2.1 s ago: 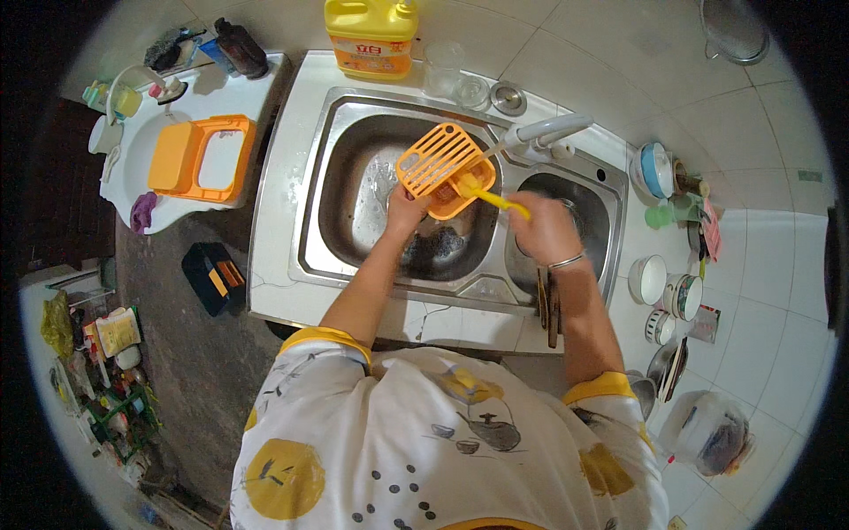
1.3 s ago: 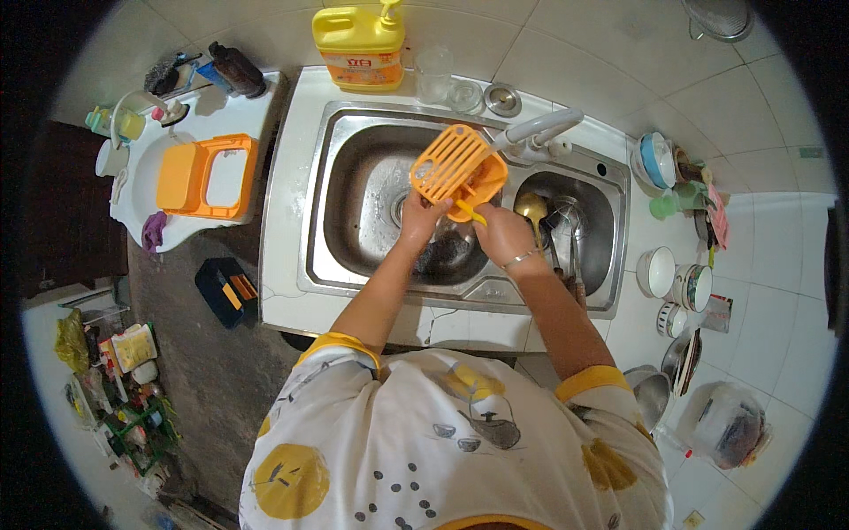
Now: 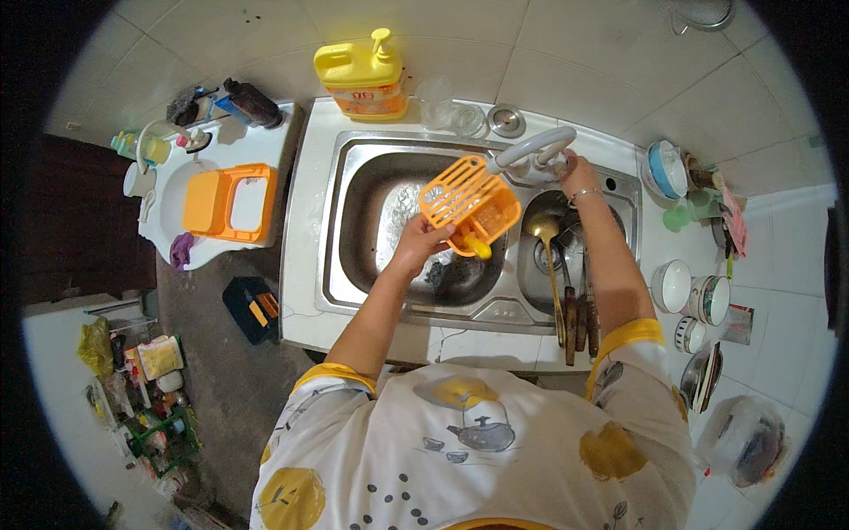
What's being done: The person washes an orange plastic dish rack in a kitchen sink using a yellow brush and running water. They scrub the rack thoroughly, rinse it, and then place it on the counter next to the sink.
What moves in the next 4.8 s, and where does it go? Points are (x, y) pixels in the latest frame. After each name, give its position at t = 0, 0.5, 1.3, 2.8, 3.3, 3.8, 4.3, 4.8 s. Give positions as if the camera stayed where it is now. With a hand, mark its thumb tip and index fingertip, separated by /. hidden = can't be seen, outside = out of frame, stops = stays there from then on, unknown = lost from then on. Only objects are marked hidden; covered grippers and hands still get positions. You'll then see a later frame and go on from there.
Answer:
orange slotted plastic rack: (470, 204) (464, 193) (454, 200) (404, 197) (408, 214) stops
yellow sponge brush: (476, 244) (481, 238) (463, 239) (502, 249) (490, 257) (495, 256) (486, 260) (488, 232)
left hand: (452, 224)/(449, 214) (451, 216)/(446, 206) (438, 227)/(433, 214) (391, 206)/(398, 204) (458, 205)/(472, 210) (464, 191)/(478, 206) (462, 190)/(475, 206) (497, 245)/(500, 252)
right hand: (558, 168)/(567, 155) (531, 176)/(533, 163) (471, 253)/(475, 235) (528, 292)/(522, 287) (512, 304)/(515, 289) (507, 298)/(511, 276) (498, 301)/(505, 276) (503, 286)/(509, 271)

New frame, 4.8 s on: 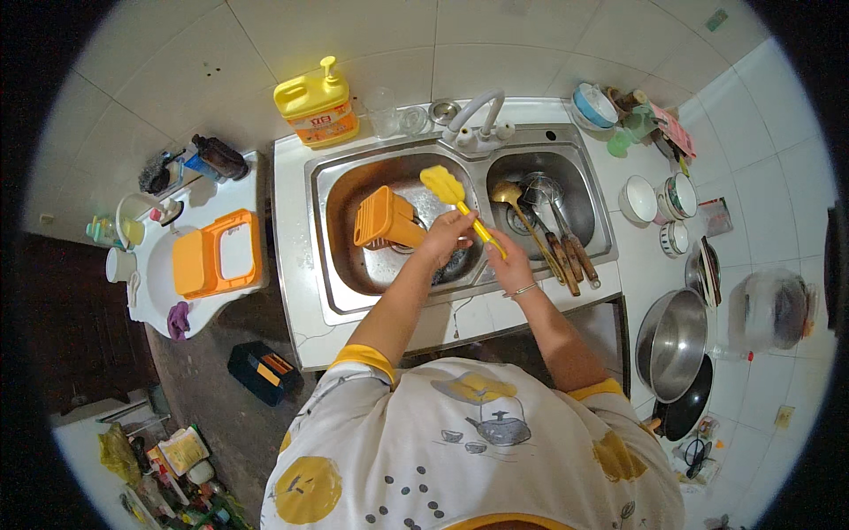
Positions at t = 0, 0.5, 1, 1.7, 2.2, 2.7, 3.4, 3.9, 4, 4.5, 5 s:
orange slotted plastic rack: (387, 220) (387, 220) (387, 220) (387, 220) (387, 220) (387, 220) (385, 220) (407, 206) (408, 206) (419, 207) (399, 222)
yellow sponge brush: (459, 205) (446, 197) (475, 208) (665, 138) (663, 101) (652, 100) stops
left hand: (470, 213)/(475, 221) (442, 225)/(437, 220) (449, 231)/(451, 214) (602, 164)/(605, 147) (557, 176)/(555, 158) (554, 178)/(552, 158) (401, 226)/(383, 222) (412, 250)/(413, 230) (403, 248)/(396, 219) (405, 233)/(398, 227) (388, 242)/(390, 237)
right hand: (488, 246)/(488, 234) (505, 220)/(502, 214) (507, 203)/(506, 208) (694, 143)/(688, 142) (674, 100)/(677, 99) (588, 171)/(585, 168) (463, 218)/(460, 219) (430, 197)/(432, 201) (435, 197)/(435, 202) (449, 197)/(442, 198) (436, 205)/(424, 201)

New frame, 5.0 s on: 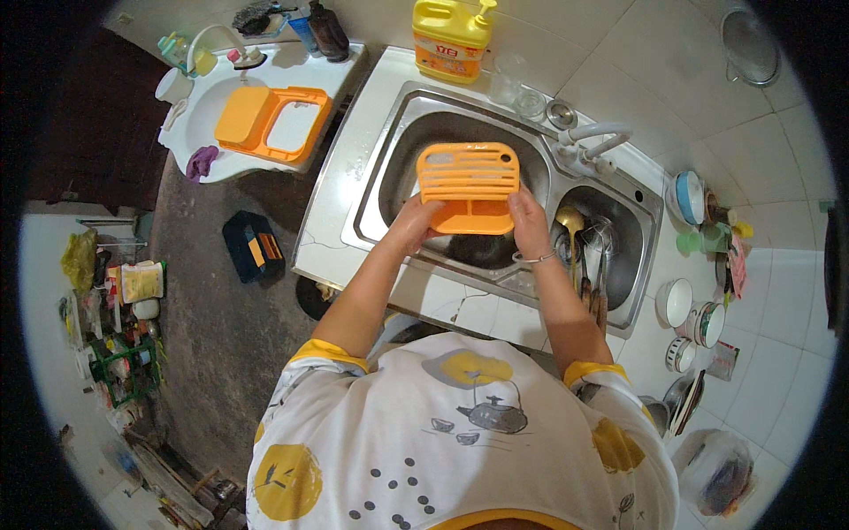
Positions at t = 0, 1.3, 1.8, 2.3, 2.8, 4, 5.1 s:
orange slotted plastic rack: (468, 187) (469, 164) (435, 171) (249, 115) (233, 113) stops
steel wool scourer: (475, 248) (475, 248) (475, 248) (475, 248) (475, 248) (446, 203) (408, 214)
small grey cloth: hidden hidden hidden (460, 202) (460, 202) (469, 197) (489, 201)
left hand: (446, 198)/(450, 194) (455, 181)/(437, 149) (417, 176)/(396, 158) (251, 122)/(233, 128) (230, 120)/(217, 127) (439, 233)/(438, 213) (420, 229)/(424, 222)
right hand: (513, 192)/(502, 182) (534, 181)/(553, 149) (524, 205)/(533, 183) (518, 210)/(522, 196) (527, 195)/(532, 186) (474, 201)/(476, 196) (502, 206)/(502, 199)

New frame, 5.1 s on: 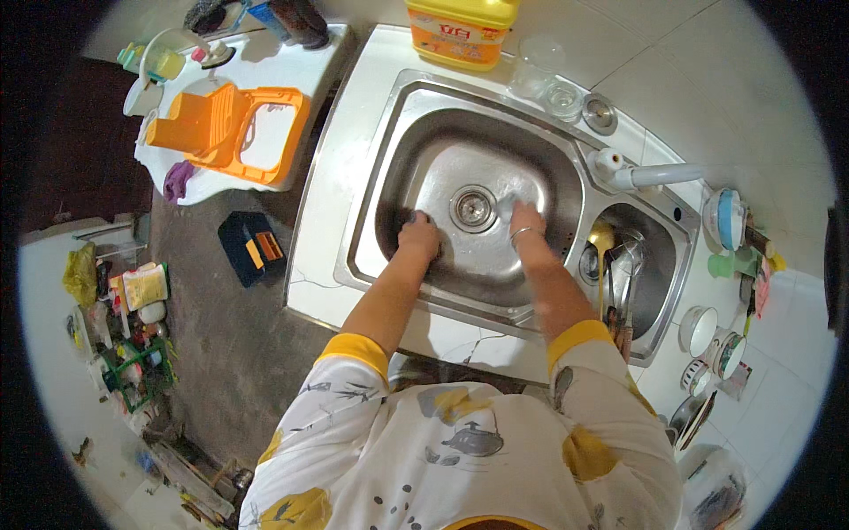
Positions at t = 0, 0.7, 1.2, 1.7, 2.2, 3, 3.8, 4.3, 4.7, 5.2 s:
steel wool scourer: (414, 223) (543, 247) (577, 261) (588, 260) hidden hidden hidden hidden hidden hidden
small grey cloth: (508, 205) (591, 185) (598, 191) stops
dark blue plastic bin with orange insert: (252, 248) (252, 248) (252, 248) (252, 248) (252, 248) (252, 248) (252, 248) (250, 246) (246, 249) (199, 285)
left hand: (429, 240)/(433, 229) (541, 261)/(540, 235) (562, 281)/(572, 243) (525, 272)/(522, 241) (463, 270)/(461, 235) (238, 338)/(230, 321) (240, 294)/(242, 290) (267, 280)/(276, 283) (262, 287)/(268, 286) (228, 335)/(231, 328)
right hand: (522, 210)/(522, 200) (599, 208)/(596, 191) (587, 275)/(591, 254) (595, 283)/(612, 268) (537, 236)/(543, 213) (264, 345)/(261, 334) (247, 289)/(246, 283) (275, 268)/(275, 262) (267, 263)/(269, 257) (199, 263)/(198, 251)

